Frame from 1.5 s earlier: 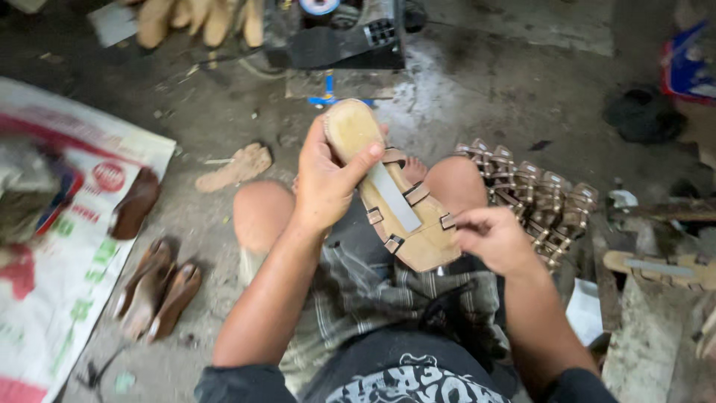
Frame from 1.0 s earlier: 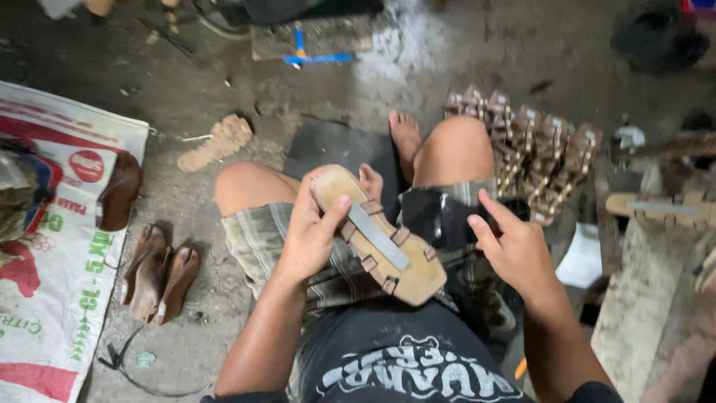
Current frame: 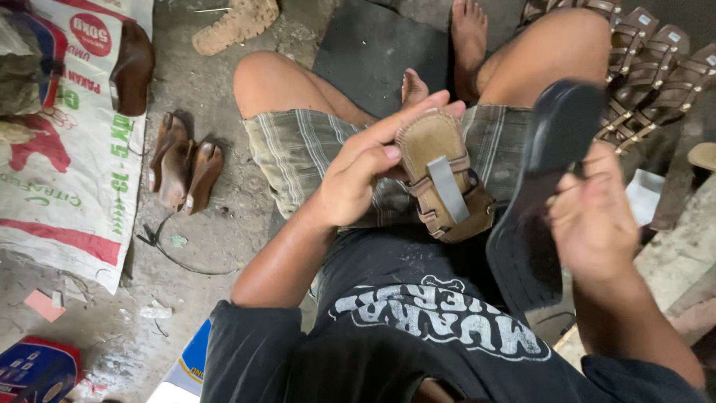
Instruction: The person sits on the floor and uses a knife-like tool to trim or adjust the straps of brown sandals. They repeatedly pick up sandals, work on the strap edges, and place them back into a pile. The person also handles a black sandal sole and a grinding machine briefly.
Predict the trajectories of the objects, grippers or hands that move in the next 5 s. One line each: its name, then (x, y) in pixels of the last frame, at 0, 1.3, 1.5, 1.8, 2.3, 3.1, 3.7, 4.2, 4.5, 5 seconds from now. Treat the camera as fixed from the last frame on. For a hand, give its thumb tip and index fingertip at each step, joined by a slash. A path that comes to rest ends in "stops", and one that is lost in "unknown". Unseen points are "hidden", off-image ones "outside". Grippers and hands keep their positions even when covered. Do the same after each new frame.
brown strappy sandal: (445, 181) (438, 215) (460, 165) (452, 166) (446, 171) (463, 157) (512, 152) (523, 133) (499, 167) (490, 185)
black sandal sole: (539, 196) (487, 224) (487, 223) (476, 228) (468, 232) (441, 190) (538, 181) (544, 166) (514, 203) (508, 235)
left hand: (394, 157)/(438, 104) (428, 193)/(476, 131) (455, 215)/(472, 131) (461, 213)/(470, 145) (458, 216)/(470, 149) (358, 138)/(351, 92) (485, 233)/(469, 187) (493, 209)/(492, 194) (466, 193)/(453, 149) (488, 232)/(510, 207)
right hand: (612, 180)/(585, 161) (504, 205)/(512, 162) (503, 213)/(512, 166) (486, 220)/(502, 168) (479, 222)/(487, 170) (509, 258)/(505, 216) (557, 167)/(569, 142) (549, 164)/(586, 132) (587, 186)/(577, 180) (524, 229)/(538, 214)

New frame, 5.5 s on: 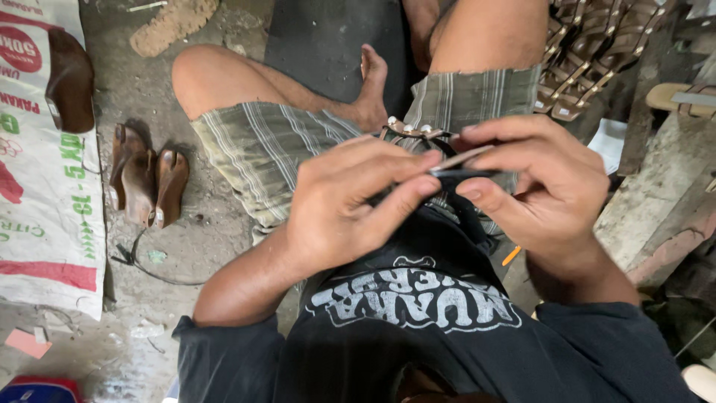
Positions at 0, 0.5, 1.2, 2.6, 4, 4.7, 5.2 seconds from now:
brown strappy sandal: (431, 143) (427, 156) (413, 108) (305, 134) (411, 128) (511, 98) (469, 206)
black sandal sole: (453, 179) (444, 190) (416, 148) (303, 115) (435, 108) (562, 121) (525, 106)
left hand: (432, 184)/(432, 158) (409, 192)/(411, 161) (374, 155)/(355, 132) (420, 119)/(414, 104) (442, 127)/(448, 93) (529, 237)/(550, 177) (454, 221)/(452, 160)
right hand: (468, 180)/(477, 160) (489, 175)/(496, 164) (449, 132)/(465, 104) (431, 112)/(439, 98) (491, 134)/(486, 103) (557, 254)/(583, 195) (483, 211)/(482, 158)

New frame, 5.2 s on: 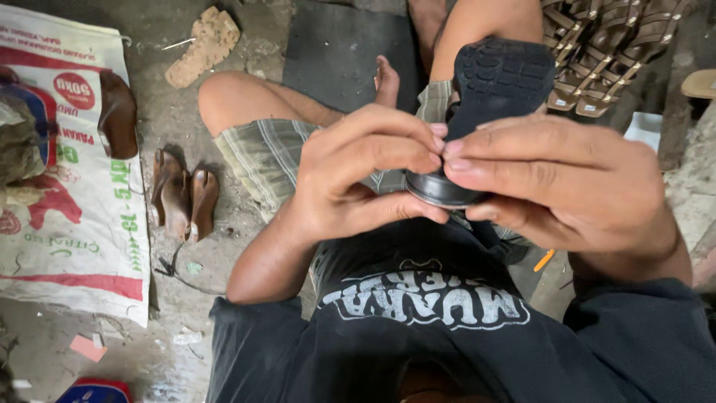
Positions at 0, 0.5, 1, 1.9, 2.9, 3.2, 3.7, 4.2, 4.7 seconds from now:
brown strappy sandal: (445, 201) (416, 118) (408, 129) (439, 160) (375, 156) (384, 153) (357, 100) (366, 156) (354, 144)
black sandal sole: (487, 106) (409, 103) (406, 114) (430, 98) (365, 134) (380, 122) hidden hidden hidden
left hand: (437, 217)/(427, 161) (402, 152)/(367, 102) (412, 137)/(372, 117) (374, 175)/(372, 137) (330, 170)/(323, 135) (367, 150)/(363, 125) (388, 187)/(351, 103) (321, 126)/(333, 104) (351, 146)/(289, 70)
right hand: (457, 205)/(449, 157) (425, 113)/(434, 87) (413, 121)/(421, 104) (391, 169)/(402, 126) (429, 129)/(415, 96) (405, 129)/(399, 98) (411, 145)/(403, 112) (432, 167)/(414, 168) (406, 186)/(400, 142)

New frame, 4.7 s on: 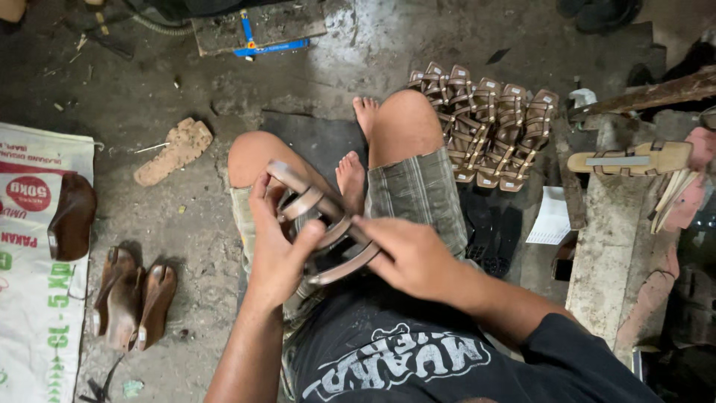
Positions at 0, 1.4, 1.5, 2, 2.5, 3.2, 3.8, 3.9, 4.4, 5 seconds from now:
brown strappy sandal: (322, 224) (329, 271) (332, 271) (325, 271) (322, 270) (325, 271) (322, 265) (323, 257) stops
black sandal sole: hidden (345, 265) (347, 265) (341, 265) (339, 265) (341, 264) (340, 257) (340, 250) stops
black-handled metal tool: hidden (406, 290) (408, 291) (394, 278) (387, 264) (383, 268) (390, 251) (391, 248) (378, 244) (376, 222)
left hand: (320, 225)/(266, 170) (349, 318)/(307, 229) (351, 317)/(309, 229) (339, 307)/(310, 226) (336, 287)/(308, 225) (347, 295)/(319, 223) (332, 282)/(283, 211) (333, 282)/(287, 207) (340, 275)/(293, 198) (332, 246)/(300, 193)
right hand: (368, 256)/(359, 220) (388, 307)/(384, 293) (388, 308)/(386, 294) (377, 302)/(373, 291) (371, 288)/(364, 275) (363, 289)/(359, 278) (409, 325)/(402, 312) (380, 273)/(377, 262) (357, 263)/(355, 249) (357, 243)/(352, 230)

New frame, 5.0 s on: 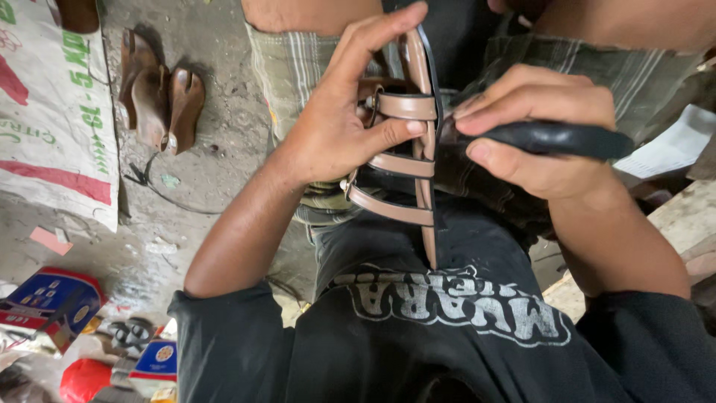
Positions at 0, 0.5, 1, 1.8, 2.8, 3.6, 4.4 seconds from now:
brown strappy sandal: (408, 151) (417, 130) (443, 134) (468, 136) (466, 164) (429, 188) (424, 167)
black sandal sole: (437, 140) (448, 119) (470, 130) (499, 133) (495, 174) (462, 227) (436, 166)
black-handled metal tool: (537, 137) (581, 94) (579, 167) (629, 180) (594, 210) (538, 242) (492, 244)
left hand: (423, 132)/(406, 25) (438, 101)/outside (461, 160)/(463, 58) (491, 153)/(498, 84) (474, 221)/(515, 132) (455, 248)/(473, 209) (450, 188)/(436, 83)
right hand: (473, 148)/(471, 123) (491, 118)/(486, 91) (513, 170)/(511, 145) (537, 177)/(542, 154) (520, 217)/(524, 199) (491, 252)/(490, 236) (446, 220)/(473, 197)

